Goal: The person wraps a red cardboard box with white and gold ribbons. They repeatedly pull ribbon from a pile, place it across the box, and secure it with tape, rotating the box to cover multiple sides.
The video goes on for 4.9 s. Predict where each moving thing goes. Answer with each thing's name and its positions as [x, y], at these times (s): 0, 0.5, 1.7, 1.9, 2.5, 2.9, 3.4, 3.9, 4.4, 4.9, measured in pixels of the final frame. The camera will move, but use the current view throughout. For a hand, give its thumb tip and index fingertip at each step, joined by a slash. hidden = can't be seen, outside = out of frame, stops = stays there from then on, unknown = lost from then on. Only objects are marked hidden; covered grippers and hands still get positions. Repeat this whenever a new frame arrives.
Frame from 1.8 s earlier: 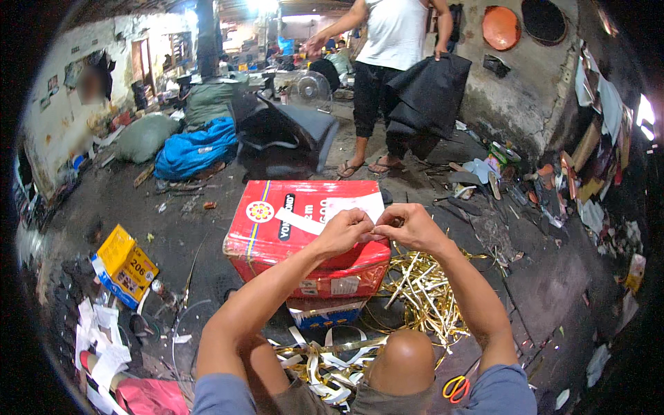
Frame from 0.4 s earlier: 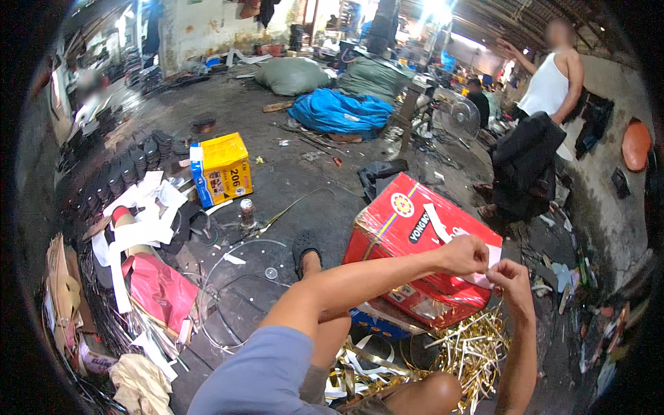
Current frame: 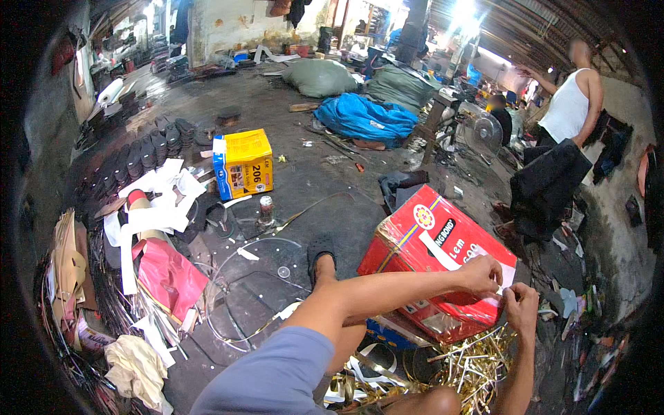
white and gold ribbon strip: [448, 260] [449, 260] [455, 265] [455, 266] [450, 262] [448, 263] [451, 258] [459, 268] [453, 261] [494, 297]
right hand: [507, 291]/[509, 294] [506, 297]/[508, 294] [509, 300]/[511, 296] [509, 302]/[512, 294] [501, 309]/[504, 295] [499, 310]/[499, 297] [501, 293]/[502, 291] [508, 293]/[502, 306] [501, 292]/[496, 300] [497, 298]/[491, 295]

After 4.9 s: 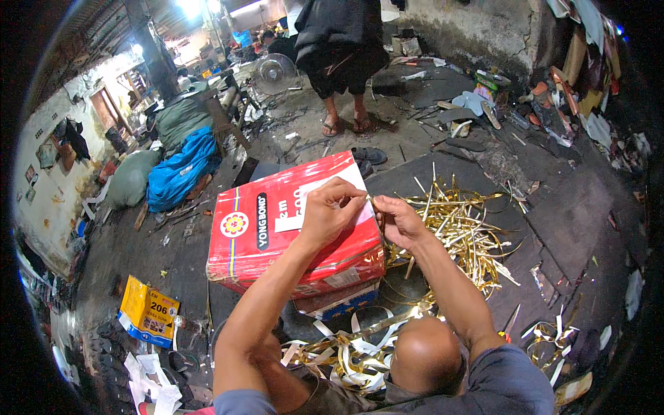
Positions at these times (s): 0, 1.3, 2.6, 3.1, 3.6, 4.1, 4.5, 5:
white and gold ribbon strip: [370, 201] [370, 199] [373, 214] [367, 224] [420, 242] [394, 249] [395, 266] [412, 280]
left hand: [362, 200]/[363, 197] [359, 199]/[360, 197] [355, 205]/[361, 197] [355, 215]/[364, 191] [394, 229]/[389, 195] [357, 257]/[359, 259] [361, 267]/[370, 270] [389, 286]/[390, 286]
right hand: [377, 196]/[371, 199] [373, 202]/[371, 209] [379, 219]/[379, 226] [383, 227]/[382, 230] [430, 205]/[430, 212] [427, 242]/[428, 255] [420, 259]/[422, 256] [428, 271]/[433, 266]

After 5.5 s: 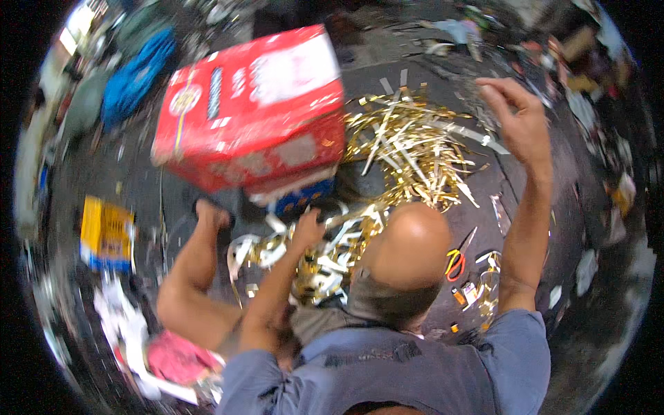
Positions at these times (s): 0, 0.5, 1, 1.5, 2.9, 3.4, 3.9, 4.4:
white and gold ribbon strip: [336, 220] [351, 216] [226, 138] [236, 102] [217, 104] [223, 104] [225, 107] [234, 106]
left hand: [320, 227]/[318, 214] [347, 220]/[342, 217] [209, 165]/[203, 141] [156, 112]/[150, 90] [326, 83]/[322, 80] [326, 78]/[321, 80] [318, 80]/[316, 81] [334, 76]/[331, 78]
right hand: [486, 91]/[483, 81] [453, 172]/[446, 146] [344, 122]/[347, 112] [330, 75]/[328, 67] [338, 81]/[337, 74] [338, 81]/[337, 71] [333, 75]/[336, 70] [344, 65]/[352, 82]

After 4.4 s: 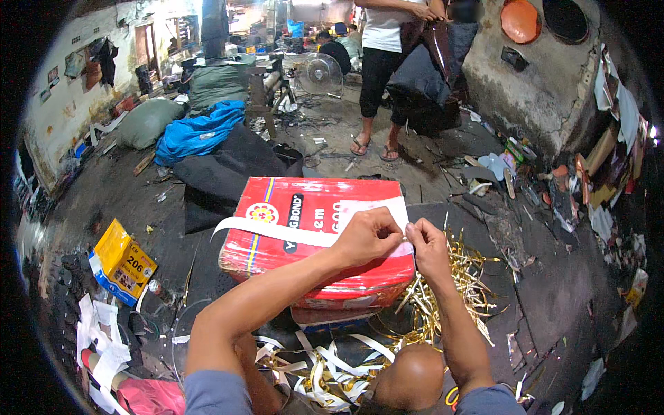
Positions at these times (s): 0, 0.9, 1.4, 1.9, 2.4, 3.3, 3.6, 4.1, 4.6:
white and gold ribbon strip: [301, 236] [305, 236] [307, 235] [390, 232] [389, 259] [390, 274] [383, 278] hidden hidden
left hand: [400, 236]/[396, 237] [395, 233]/[394, 237] [393, 231]/[391, 232] [392, 229]/[390, 232] [393, 231]/[393, 233] [384, 246]/[398, 232] [393, 258]/[405, 232] [366, 356]/[359, 334] [377, 352]/[371, 344]
right hand: [408, 224]/[411, 240] [403, 210]/[402, 220] [389, 246]/[388, 254] [387, 263]/[385, 270] [384, 296]/[386, 301] [393, 306]/[396, 306] [397, 309]/[401, 309] [501, 264]/[494, 267] [410, 350]/[403, 313]

